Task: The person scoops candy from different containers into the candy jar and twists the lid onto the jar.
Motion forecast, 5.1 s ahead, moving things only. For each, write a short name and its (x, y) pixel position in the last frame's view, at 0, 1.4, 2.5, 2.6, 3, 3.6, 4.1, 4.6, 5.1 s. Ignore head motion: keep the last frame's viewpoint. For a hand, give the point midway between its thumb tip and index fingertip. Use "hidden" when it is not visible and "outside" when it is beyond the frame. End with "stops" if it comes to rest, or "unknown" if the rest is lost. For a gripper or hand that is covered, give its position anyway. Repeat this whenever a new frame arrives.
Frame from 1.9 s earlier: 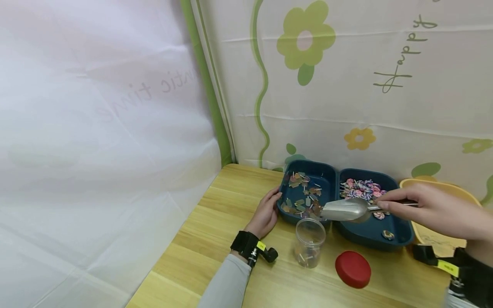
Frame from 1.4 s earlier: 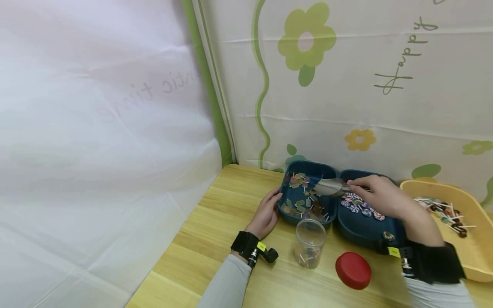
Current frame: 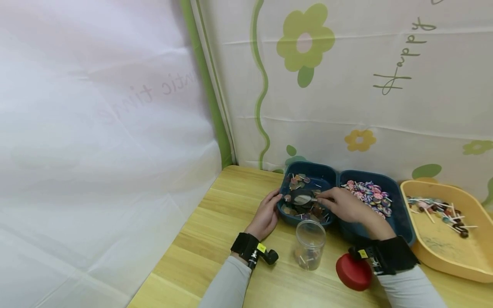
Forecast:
metal scoop: (303, 199) (323, 173) (353, 230) (356, 229) (357, 214) (327, 202) (322, 201) (320, 195) (316, 188)
right hand: (318, 201) (357, 180) (390, 221) (393, 221) (391, 210) (347, 201) (336, 200) (338, 199) (330, 191)

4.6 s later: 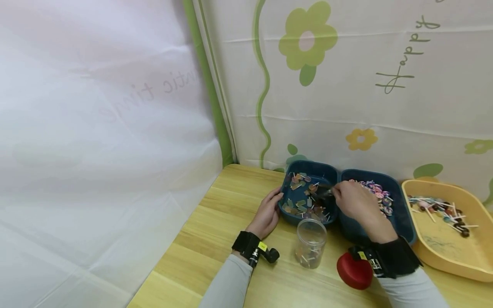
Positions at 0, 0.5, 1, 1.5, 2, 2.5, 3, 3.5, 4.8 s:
metal scoop: (321, 194) (317, 187) (315, 187) (306, 190) (307, 187) (303, 194) (302, 200) (307, 189) (352, 221)
yellow flat lollipop: hidden hidden hidden hidden hidden hidden hidden (293, 189) (336, 227)
right hand: (339, 198) (331, 191) (328, 190) (323, 194) (323, 193) (323, 195) (328, 203) (337, 195) (388, 212)

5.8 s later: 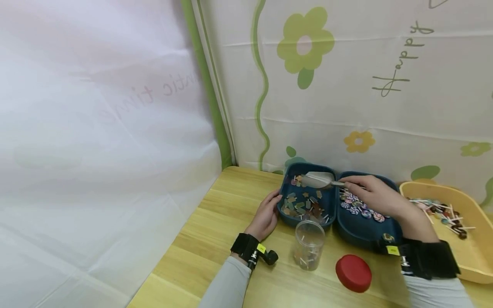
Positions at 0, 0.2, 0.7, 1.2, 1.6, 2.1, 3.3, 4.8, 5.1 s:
metal scoop: (320, 180) (316, 181) (310, 184) (305, 185) (304, 186) (302, 197) (301, 199) (348, 217) (350, 223)
pink round lollipop: (293, 182) (293, 182) (293, 182) (293, 182) (292, 184) (287, 196) (286, 199) (348, 222) hidden
right hand: (345, 185) (336, 186) (326, 190) (322, 193) (321, 194) (324, 198) (329, 201) (384, 207) (386, 212)

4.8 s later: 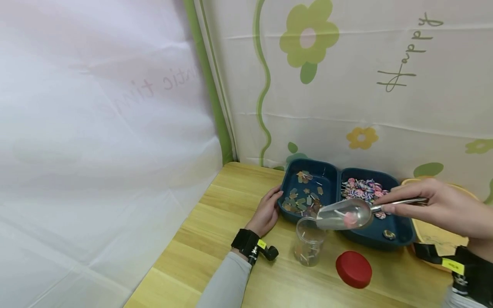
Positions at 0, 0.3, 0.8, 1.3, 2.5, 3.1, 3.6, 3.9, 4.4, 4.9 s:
metal scoop: (350, 215) (352, 220) (347, 208) (337, 192) (314, 200) (304, 204) (301, 203) (303, 202) (303, 196) (316, 180)
orange flat lollipop: hidden hidden hidden hidden hidden (287, 205) (287, 205) (288, 203) (286, 197) (295, 180)
right hand: (387, 204) (389, 210) (383, 203) (367, 190) (332, 198) (322, 208) (325, 206) (330, 205) (334, 202) (352, 189)

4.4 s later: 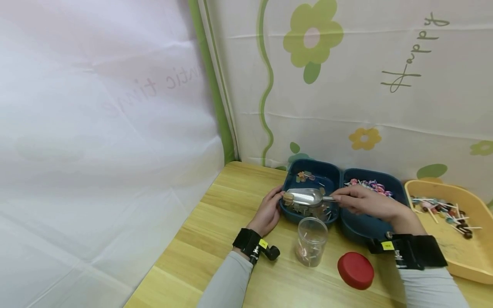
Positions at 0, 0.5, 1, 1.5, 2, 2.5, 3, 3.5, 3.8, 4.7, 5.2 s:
metal scoop: (306, 197) (319, 181) (340, 185) (356, 221) (336, 201) (306, 202) (301, 199) (308, 191) (320, 181) (350, 218) (352, 218)
orange flat lollipop: (288, 197) (298, 180) (343, 192) (334, 227) hidden hidden hidden hidden hidden hidden hidden
orange star-shaped lollipop: hidden hidden hidden (289, 203) (289, 203) (289, 203) (285, 202) (292, 193) (302, 181) (352, 223) hidden
right hand: (337, 202) (355, 190) (383, 190) (395, 210) (365, 196) (321, 201) (325, 197) (336, 192) (354, 185) (393, 207) (394, 205)

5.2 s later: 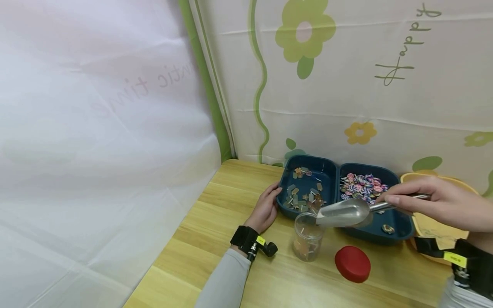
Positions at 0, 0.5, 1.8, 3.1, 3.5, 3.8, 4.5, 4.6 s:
metal scoop: (348, 213) (321, 198) (299, 193) (350, 205) (348, 217) (345, 203) (314, 200) (302, 199)
pale flat lollipop: hidden hidden hidden (341, 212) (318, 221) hidden hidden hidden
right hand: (389, 199) (346, 191) (325, 196) (393, 201) (389, 210) (386, 199) (328, 199) (322, 200)

